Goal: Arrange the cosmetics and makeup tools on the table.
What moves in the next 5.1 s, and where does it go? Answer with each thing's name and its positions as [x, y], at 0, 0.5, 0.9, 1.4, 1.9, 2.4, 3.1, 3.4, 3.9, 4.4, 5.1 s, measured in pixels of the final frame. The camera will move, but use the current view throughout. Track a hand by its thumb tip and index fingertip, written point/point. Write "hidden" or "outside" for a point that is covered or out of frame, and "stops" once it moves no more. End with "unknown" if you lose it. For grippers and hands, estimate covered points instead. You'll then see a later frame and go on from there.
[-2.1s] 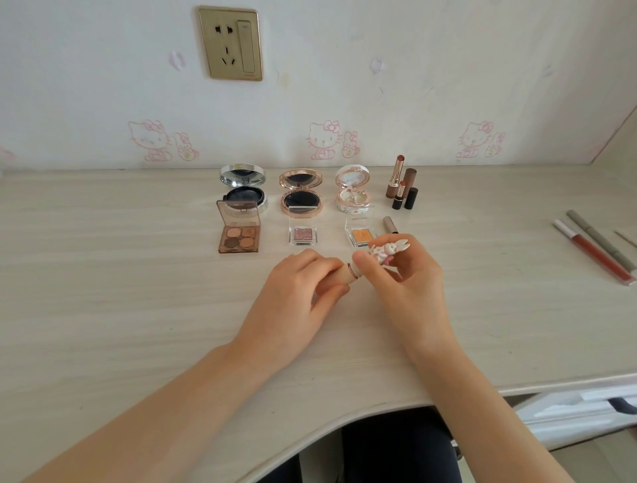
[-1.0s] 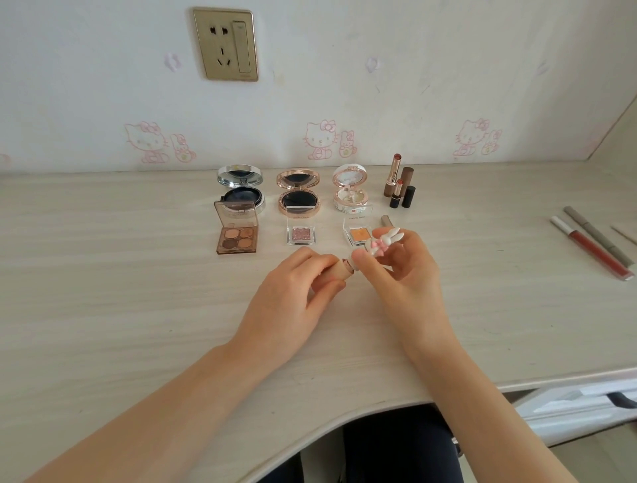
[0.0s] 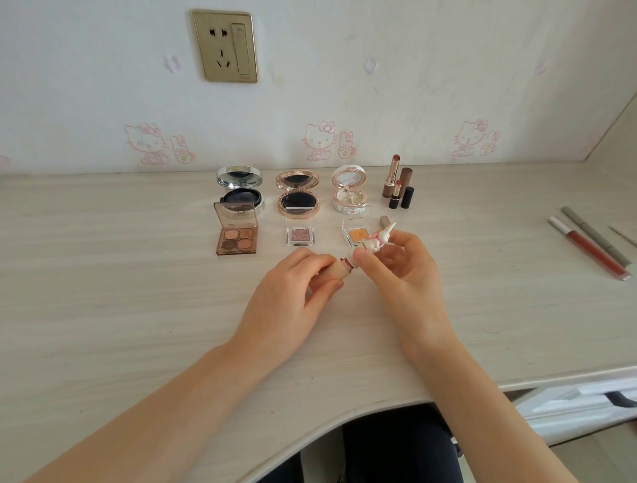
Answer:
peach lip gloss with white bunny cap: [344, 265] [346, 259] [351, 262] [349, 264] [383, 249] [412, 245] [396, 245] [391, 247] [393, 251] [392, 246] [396, 244]
left hand: [341, 279]/[339, 267] [339, 278]/[340, 264] [343, 281]/[342, 263] [345, 282]/[341, 263] [370, 276]/[374, 261] [410, 266]/[416, 255] [420, 278]/[399, 255] [423, 282]/[395, 254] [405, 278]/[398, 260] [405, 279]/[398, 255] [441, 261]/[440, 242]
right hand: [353, 250]/[372, 232] [367, 254]/[374, 228] [372, 238]/[371, 221] [362, 245]/[371, 217] [396, 221]/[406, 185] [416, 208]/[420, 185] [382, 225]/[379, 206] [376, 225]/[378, 211] [376, 221]/[378, 207] [377, 221]/[376, 212] [466, 239]/[457, 230]

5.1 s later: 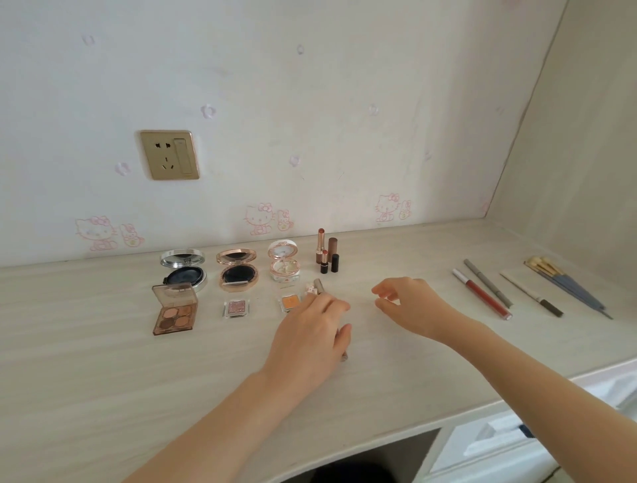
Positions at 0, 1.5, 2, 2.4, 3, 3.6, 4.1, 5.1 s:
red Colorkey lip gloss with silver cap: [483, 295] [474, 298] [447, 299] [374, 301] [255, 320] [241, 327] [228, 319] [246, 340]
left hand: [349, 321]/[350, 304] [441, 281]/[448, 272] [412, 281]/[418, 281] [341, 294]/[347, 287] [223, 317]/[223, 302] [221, 320]/[223, 317] [234, 323]/[239, 315] [255, 349]/[243, 342]
right hand: [377, 298]/[372, 289] [500, 310]/[496, 302] [475, 313]/[469, 307] [407, 314]/[398, 310] [292, 331]/[284, 324] [268, 342]/[267, 333] [247, 349]/[251, 340] [279, 322]/[277, 329]

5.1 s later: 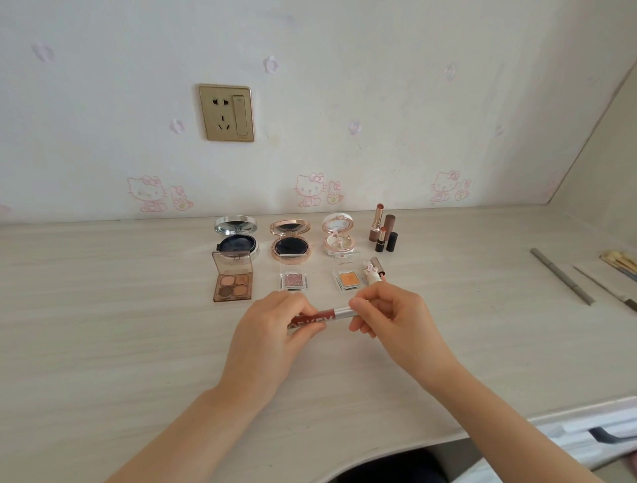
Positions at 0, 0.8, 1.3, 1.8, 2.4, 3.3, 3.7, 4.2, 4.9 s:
red Colorkey lip gloss with silver cap: [318, 317] [325, 319] [327, 316] [327, 316] [330, 313] [355, 314] [392, 324] [436, 314] [414, 308]
left hand: [324, 326]/[314, 318] [330, 326]/[328, 314] [329, 324]/[330, 311] [328, 324]/[328, 312] [327, 323]/[327, 309] [334, 332]/[355, 308] [394, 358]/[399, 339] [472, 381]/[465, 342] [459, 358]/[443, 330]
right hand: [351, 301]/[349, 308] [354, 327]/[354, 310] [363, 306]/[355, 302] [362, 312]/[356, 308] [363, 313]/[367, 299] [418, 296]/[409, 283] [440, 278]/[429, 261] [445, 251]/[436, 240] [397, 255]/[389, 248]

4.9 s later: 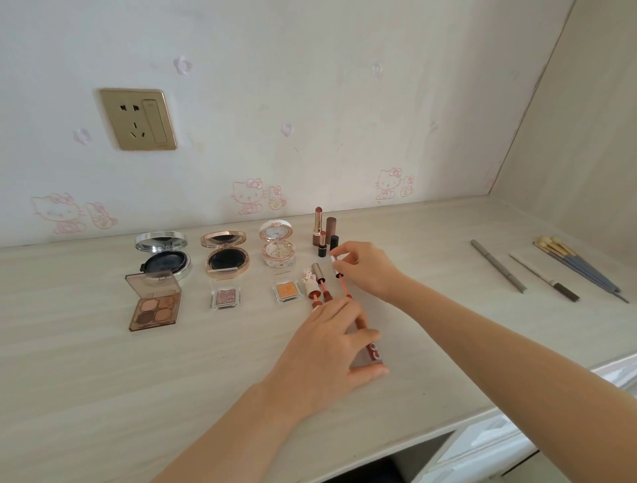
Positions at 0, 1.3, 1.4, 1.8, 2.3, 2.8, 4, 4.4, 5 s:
red Colorkey lip gloss with silver cap: [357, 313] [347, 313] [343, 308] stops
gray eyebrow pencil: [498, 265] [498, 265] [498, 265] [498, 265] [498, 265] [501, 268] [420, 294] [322, 318] [244, 348]
left hand: [391, 365]/[379, 336] [383, 348]/[372, 323] [377, 337]/[370, 321] [385, 321]/[393, 312] [455, 292]/[460, 287] [492, 251]/[491, 233] [387, 284]/[394, 283] [282, 324]/[293, 311] [245, 350]/[243, 351]
right hand: [336, 259]/[329, 253] [345, 262]/[340, 255] [356, 268]/[351, 260] [419, 302]/[410, 285] [514, 306]/[504, 290] [516, 275]/[519, 269] [465, 309]/[455, 302] [367, 324]/[353, 319] [271, 342]/[261, 333]

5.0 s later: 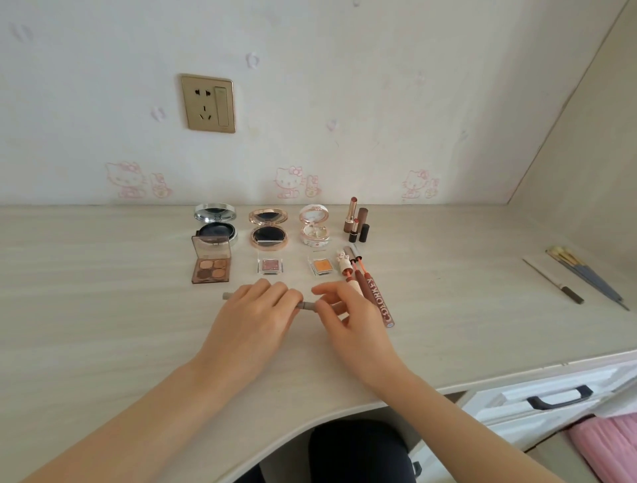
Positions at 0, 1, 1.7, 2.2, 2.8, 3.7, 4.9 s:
gray eyebrow pencil: [294, 304] [281, 309] [278, 277] [364, 304] [403, 304] [396, 294] [382, 279]
small gray pencil cap: hidden hidden [352, 297] [406, 280] [429, 290] [412, 290] hidden
left hand: [297, 303]/[292, 306] [297, 309]/[287, 309] [284, 281]/[288, 264] [381, 285]/[369, 294] [408, 276]/[392, 280] [409, 316]/[410, 291] [420, 286]/[423, 276]
right hand: [318, 301]/[310, 292] [321, 309]/[315, 300] [355, 305]/[354, 284] [412, 287]/[410, 279] [434, 289]/[432, 286] [422, 289]/[412, 280] [454, 286]/[446, 273]

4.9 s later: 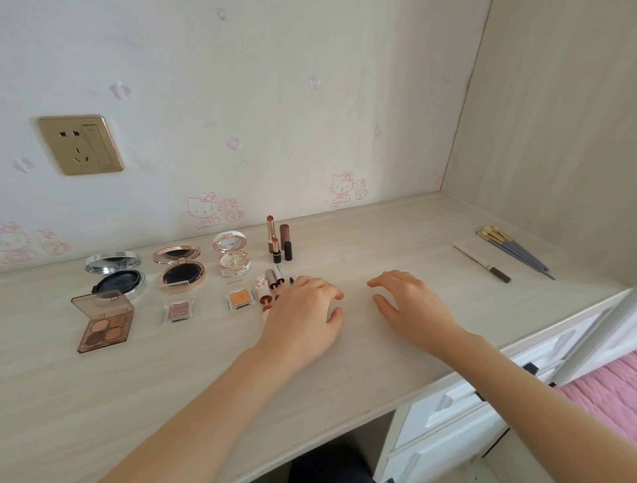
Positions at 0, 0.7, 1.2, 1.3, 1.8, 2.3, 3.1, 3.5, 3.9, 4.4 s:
slim cream eyeliner with dark cap: [482, 263] [482, 263] [485, 266] [484, 267] [460, 278] [376, 289] [225, 340] [207, 352] [213, 357] [206, 364]
left hand: [337, 302]/[343, 289] [453, 271]/[455, 255] [466, 257]/[478, 251] [465, 258]/[476, 253] [438, 267]/[440, 268] [350, 285]/[354, 281] [209, 352]/[216, 337] [211, 352]/[211, 352] [217, 356]/[210, 356] [212, 373]/[201, 363]
right hand: [377, 293]/[370, 280] [503, 277]/[498, 265] [502, 273]/[498, 272] [502, 274]/[499, 274] [489, 285]/[482, 280] [406, 293]/[397, 292] [259, 335]/[252, 331] [242, 346]/[234, 341] [246, 350]/[233, 346] [236, 355]/[224, 349]

